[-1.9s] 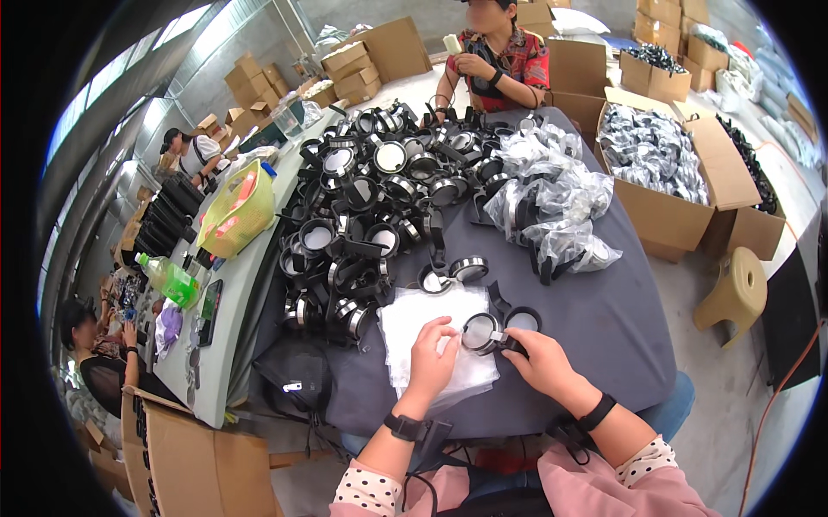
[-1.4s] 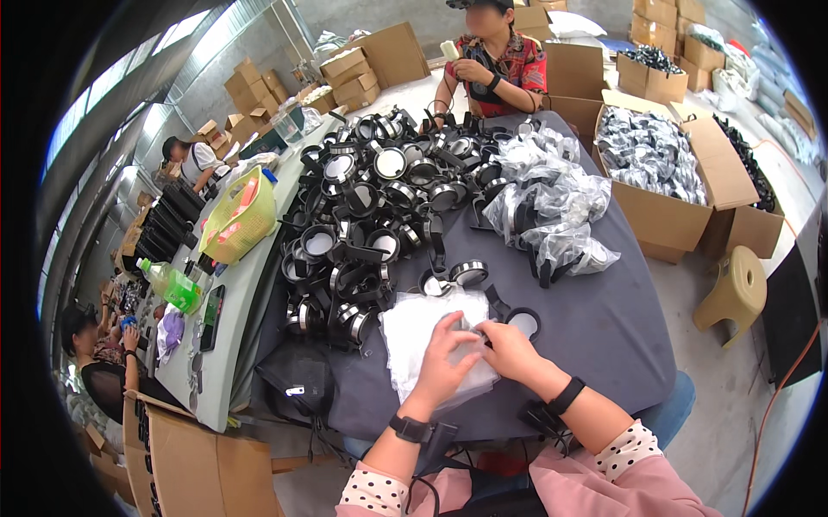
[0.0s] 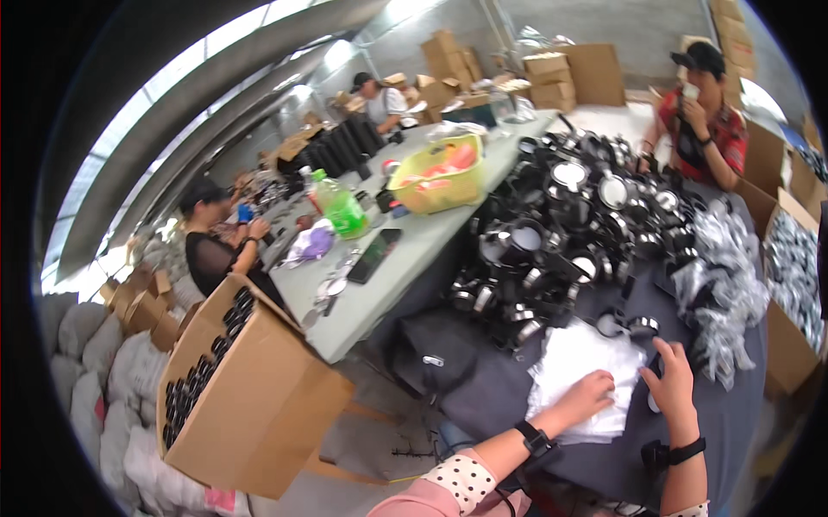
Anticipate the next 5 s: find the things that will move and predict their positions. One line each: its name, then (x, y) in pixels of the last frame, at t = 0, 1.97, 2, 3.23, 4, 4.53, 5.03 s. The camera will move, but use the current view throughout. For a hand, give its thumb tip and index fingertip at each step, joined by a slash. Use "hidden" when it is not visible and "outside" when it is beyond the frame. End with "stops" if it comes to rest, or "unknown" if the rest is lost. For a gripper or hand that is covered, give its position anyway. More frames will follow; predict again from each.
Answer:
black and silver lid with handle: (656, 394) (642, 389) (640, 390) (621, 397) stops
clear plastic bag: (589, 381) (578, 385) (579, 384) (581, 388) (601, 394) (602, 400) (609, 401)
left hand: (610, 402)/(611, 390) (597, 391)/(595, 389) (597, 391)/(594, 388) (596, 386)/(596, 385) (606, 396)/(608, 395) (586, 421)/(595, 383) (591, 431)/(592, 418)
right hand: (646, 374)/(658, 342) (640, 421)/(654, 403) (639, 421)/(654, 402) (622, 424)/(634, 408) (614, 409)/(635, 375) (635, 405)/(637, 399) (635, 408)/(638, 402)

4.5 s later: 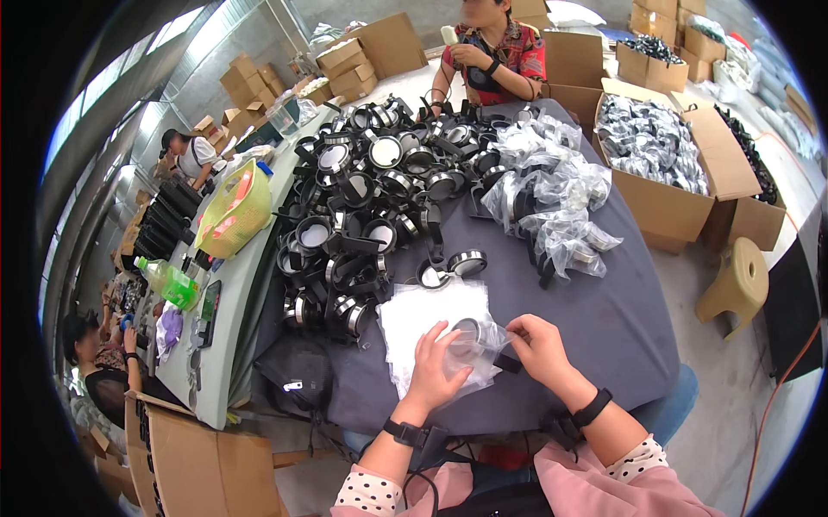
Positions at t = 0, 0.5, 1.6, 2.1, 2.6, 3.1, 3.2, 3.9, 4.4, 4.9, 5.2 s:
black and silver lid with handle: (470, 340) (477, 336) (499, 330) (589, 295) (543, 280) (550, 277) stops
clear plastic bag: (468, 348) (476, 345) (500, 338) (586, 304) (543, 280) stops
left hand: (471, 371)/(457, 333) (483, 378)/(473, 367) (464, 335)/(462, 328) (487, 346)/(479, 326) (493, 348)/(479, 317) (495, 346)/(482, 315) (493, 347)/(481, 316) stops
right hand: (512, 336)/(511, 330) (515, 338)/(515, 332) (511, 332)/(536, 309) (587, 315)/(602, 291) (551, 269)/(565, 262) (594, 194)/(603, 170) (595, 189)/(602, 165) (563, 208)/(575, 188) stops

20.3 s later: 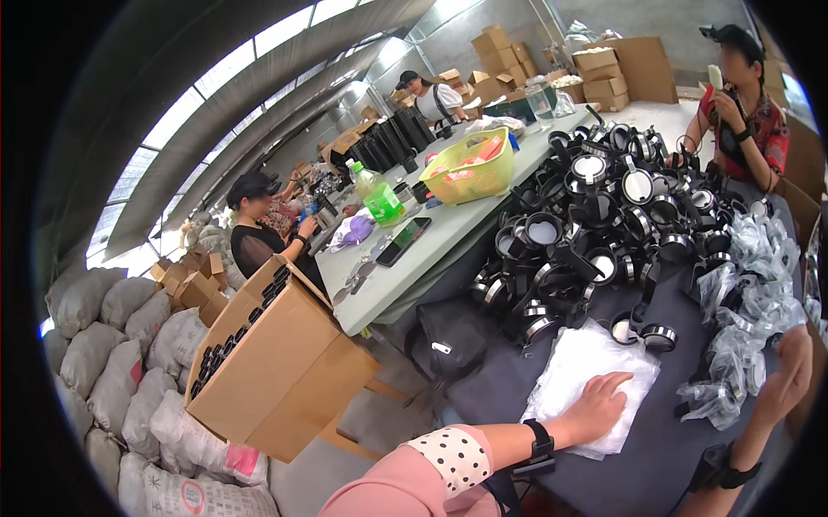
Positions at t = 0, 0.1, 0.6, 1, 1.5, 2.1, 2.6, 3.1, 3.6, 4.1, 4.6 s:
black and silver lid with handle: (659, 337) (659, 337) (659, 337) (659, 337) (659, 337) (659, 337) (645, 331) (670, 366) (657, 430) (658, 424) (638, 415)
left hand: (619, 407)/(620, 401) (615, 407)/(618, 400) (618, 413)/(617, 404) (613, 424)/(617, 410) outside (604, 389)/(603, 387) (612, 389)/(609, 390) (619, 407)/(620, 394) (619, 409)/(620, 397) (615, 401)/(615, 399) (611, 390)/(610, 389)
right hand: (799, 343)/(787, 348) (779, 324)/(770, 329) (623, 393)/(621, 384) (621, 407)/(619, 393) (623, 406)/(618, 394) (623, 407)/(618, 396) (631, 342)/(634, 330) (665, 413)/(660, 398) (637, 481)/(651, 465) (660, 454)/(678, 432) (642, 438)/(656, 419)

